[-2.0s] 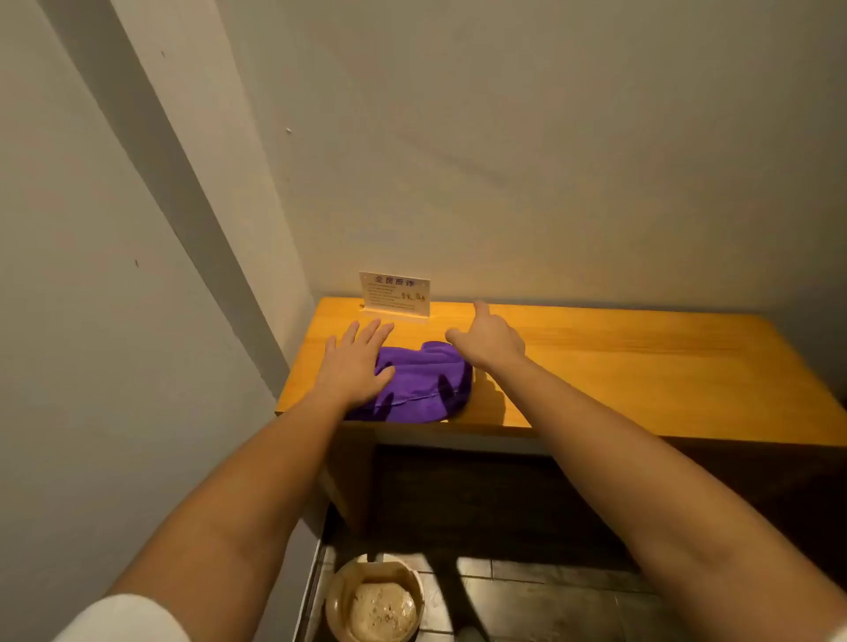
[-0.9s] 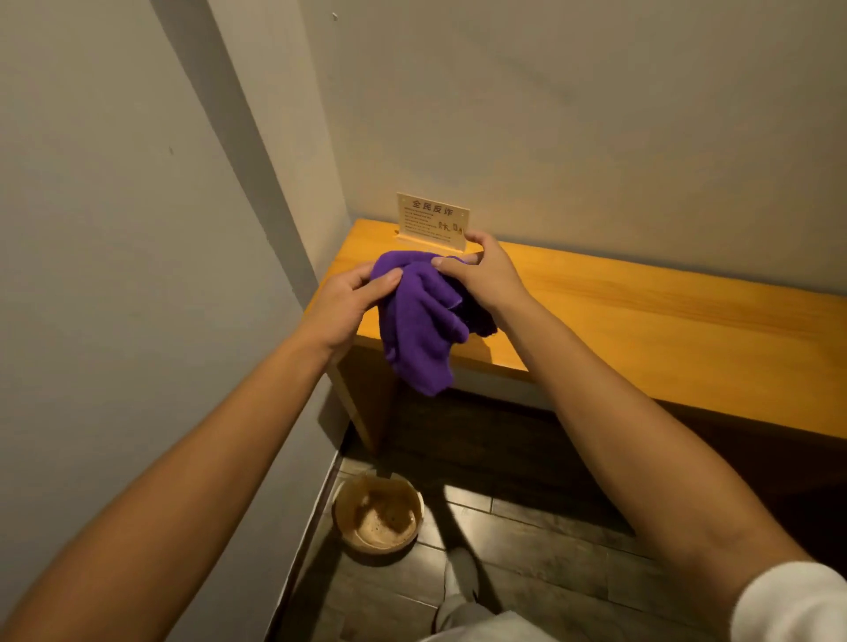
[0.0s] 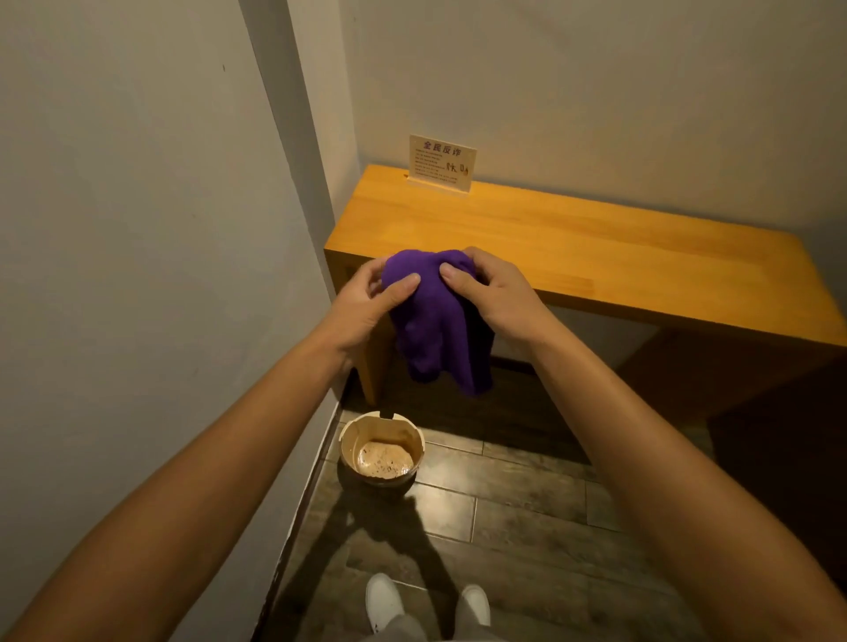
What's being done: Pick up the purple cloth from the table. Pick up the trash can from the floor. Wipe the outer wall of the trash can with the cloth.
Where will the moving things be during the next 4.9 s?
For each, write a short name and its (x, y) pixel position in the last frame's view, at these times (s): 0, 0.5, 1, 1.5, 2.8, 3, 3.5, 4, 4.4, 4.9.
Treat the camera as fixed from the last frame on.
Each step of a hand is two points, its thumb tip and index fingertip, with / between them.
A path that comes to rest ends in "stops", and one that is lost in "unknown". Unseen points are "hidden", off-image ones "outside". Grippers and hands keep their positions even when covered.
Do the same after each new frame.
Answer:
purple cloth: (439, 315) (475, 329) (463, 380) (437, 416) (458, 434) (458, 434) (445, 428) (423, 435) (414, 434) (437, 445)
beige plastic trash can: (383, 450) (383, 450) (383, 450) (383, 450) (380, 447) (377, 446) (402, 459) stops
left hand: (418, 278)/(404, 264) (459, 306)/(455, 296) (454, 354)/(455, 350) (430, 397)/(429, 400) (414, 463)/(411, 457) (408, 468)/(402, 465) (397, 441)/(399, 441) (394, 436)/(391, 439) (389, 429)/(386, 432) (410, 442)/(410, 434)
right hand: (441, 267)/(436, 273) (508, 295)/(480, 313) (495, 359)/(461, 366) (438, 408)/(442, 401) (461, 423)/(465, 414) (461, 423)/(465, 416) (447, 418)/(446, 419) (419, 418)/(415, 415) (398, 440)/(394, 426) (434, 433)/(434, 423)

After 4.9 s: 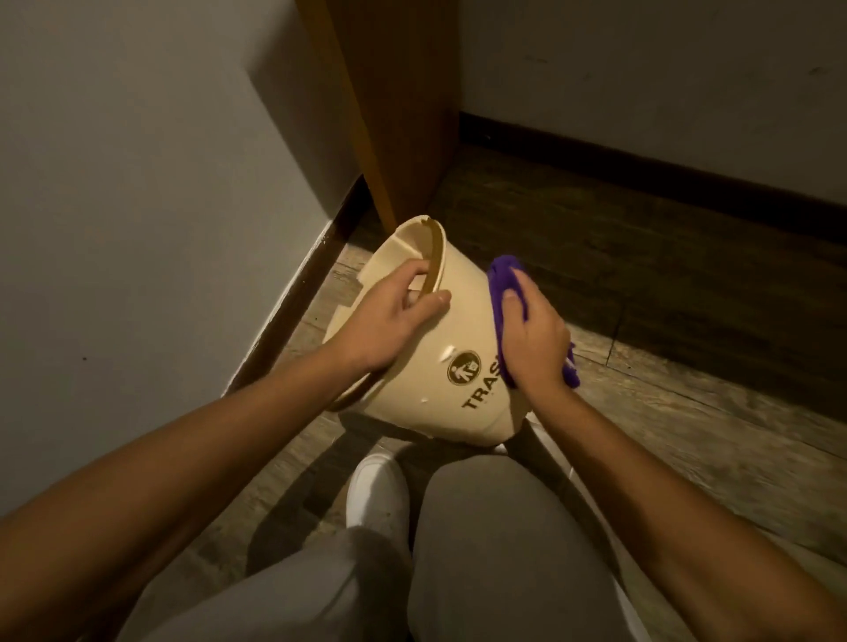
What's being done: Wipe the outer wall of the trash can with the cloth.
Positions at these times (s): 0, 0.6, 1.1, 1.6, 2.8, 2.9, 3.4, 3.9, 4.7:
purple cloth: (516, 322) (470, 304) (462, 299) (427, 279) (425, 304) (417, 315) (442, 280) (466, 328) (449, 313)
beige plastic trash can: (426, 342) (411, 336) (402, 328) (396, 315) (399, 303) (399, 298) (393, 313) (395, 306) (395, 289)
left hand: (439, 293)/(444, 274) (430, 278)/(441, 274) (398, 307)/(410, 311) (378, 257)/(389, 300) (368, 241)/(380, 282) (358, 236)/(370, 280) (370, 250)/(378, 294) (353, 245)/(365, 279) (375, 221)/(380, 247)
right hand: (512, 291)/(515, 271) (473, 281)/(475, 251) (461, 276)/(465, 258) (409, 241)/(408, 221) (401, 328)/(390, 285) (391, 352)/(380, 306) (428, 240)/(424, 219) (458, 318)/(455, 280) (436, 320)/(434, 269)

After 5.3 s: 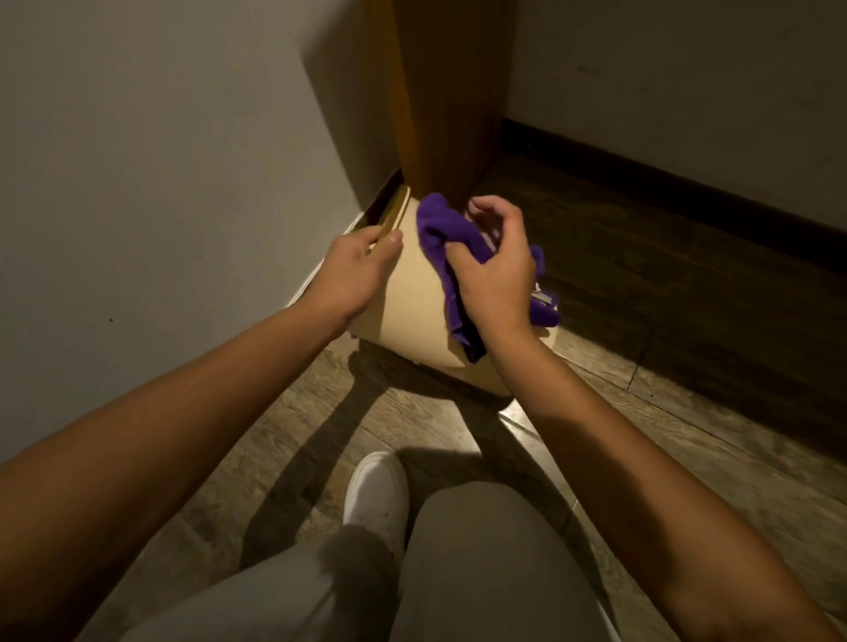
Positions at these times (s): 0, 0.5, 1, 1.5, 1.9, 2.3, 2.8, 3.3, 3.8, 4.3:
purple cloth: (471, 269) (502, 295) (499, 280) (474, 276) (464, 334) (524, 277) (491, 264) (508, 272) (471, 254) (483, 275)
beige plastic trash can: (431, 297) (437, 305) (444, 300) (454, 297) (455, 289) (448, 296) (445, 287) (440, 301) (426, 289) (429, 315)
left hand: (397, 231)/(411, 247) (386, 242)/(396, 254) (396, 234)/(410, 251) (402, 239)/(415, 257) (380, 233)/(392, 251) (412, 252)/(411, 256) (400, 244)/(421, 250) (391, 220)/(403, 246) (400, 219)/(433, 251) (369, 236)/(398, 264)
right hand: (451, 242)/(471, 205) (474, 298)/(480, 265) (481, 274)/(485, 244) (432, 240)/(446, 216) (448, 385)/(428, 355) (492, 287)/(507, 247) (468, 296)/(455, 254) (499, 266)/(505, 234) (450, 291)/(443, 242) (460, 257)/(463, 234)

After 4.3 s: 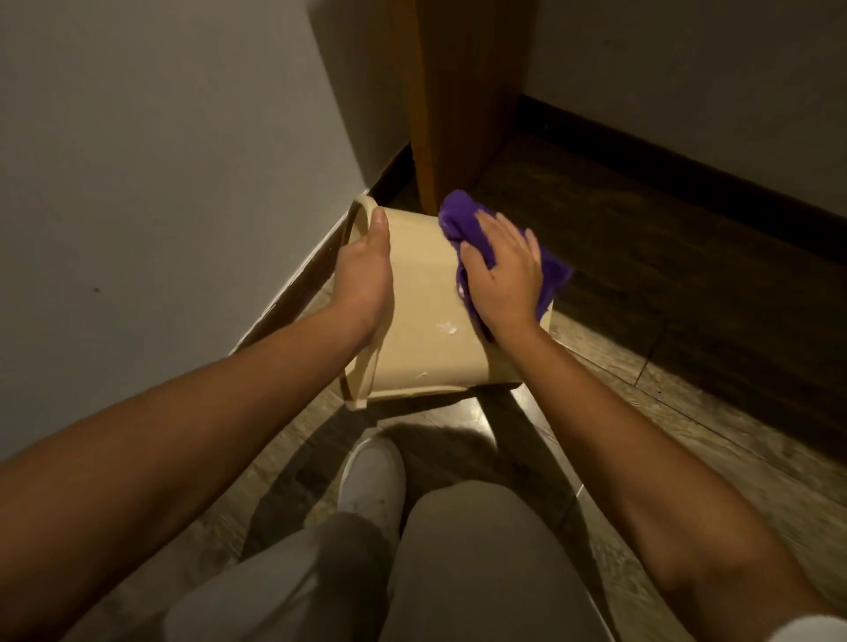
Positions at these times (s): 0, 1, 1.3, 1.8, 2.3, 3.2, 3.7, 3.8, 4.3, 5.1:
purple cloth: (492, 259) (451, 349) (506, 286) (515, 264) (486, 258) (474, 274) (536, 304) (522, 261) (564, 287) (539, 264)
beige plastic trash can: (434, 299) (444, 296) (438, 309) (448, 275) (458, 266) (455, 267) (450, 259) (446, 254) (455, 263) (443, 244)
left hand: (374, 212)/(404, 244) (363, 202)/(386, 244) (378, 203)/(398, 246) (428, 261)/(433, 287) (426, 219)/(431, 272) (439, 200)/(465, 234) (463, 225)/(470, 251) (468, 209)/(475, 235) (424, 155)/(436, 186) (458, 219)/(455, 200)
right hand: (470, 239)/(473, 215) (431, 397)/(410, 364) (483, 284)/(491, 237) (491, 281)/(507, 228) (453, 298)/(453, 242) (442, 316)/(455, 260) (548, 276)/(542, 266) (516, 252)/(528, 222) (540, 324)/(560, 281) (523, 304)/(542, 251)

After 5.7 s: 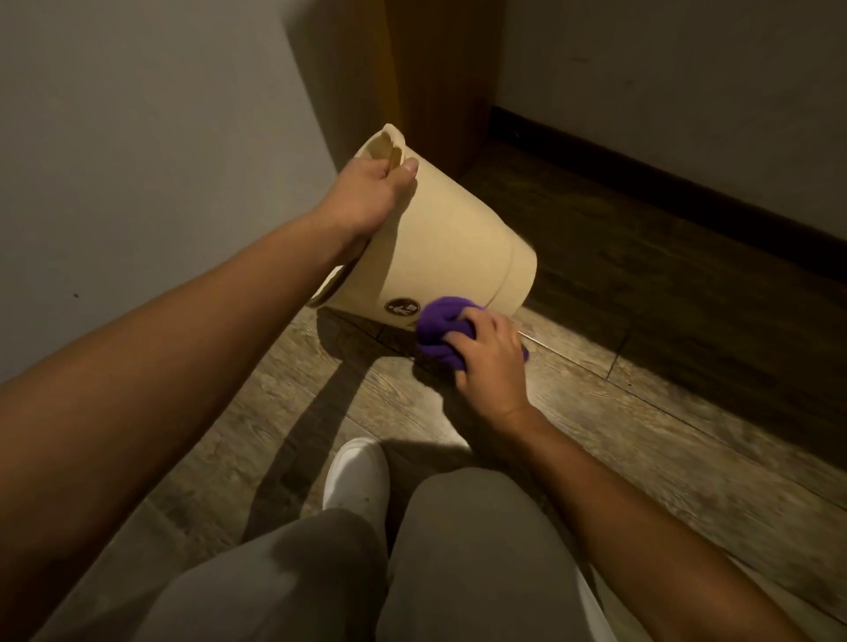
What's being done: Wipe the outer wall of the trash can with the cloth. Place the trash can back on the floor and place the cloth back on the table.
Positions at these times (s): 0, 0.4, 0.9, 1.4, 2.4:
purple cloth: (457, 332) (499, 297) (514, 325) hidden hidden
beige plastic trash can: (423, 241) (392, 244) (363, 270) outside outside
left hand: (415, 157)/(416, 186) (467, 235)/(456, 247) (466, 280)/(444, 263) unknown
right hand: (454, 362)/(445, 336) (477, 186)/(466, 231) (475, 255)/(489, 277) unknown

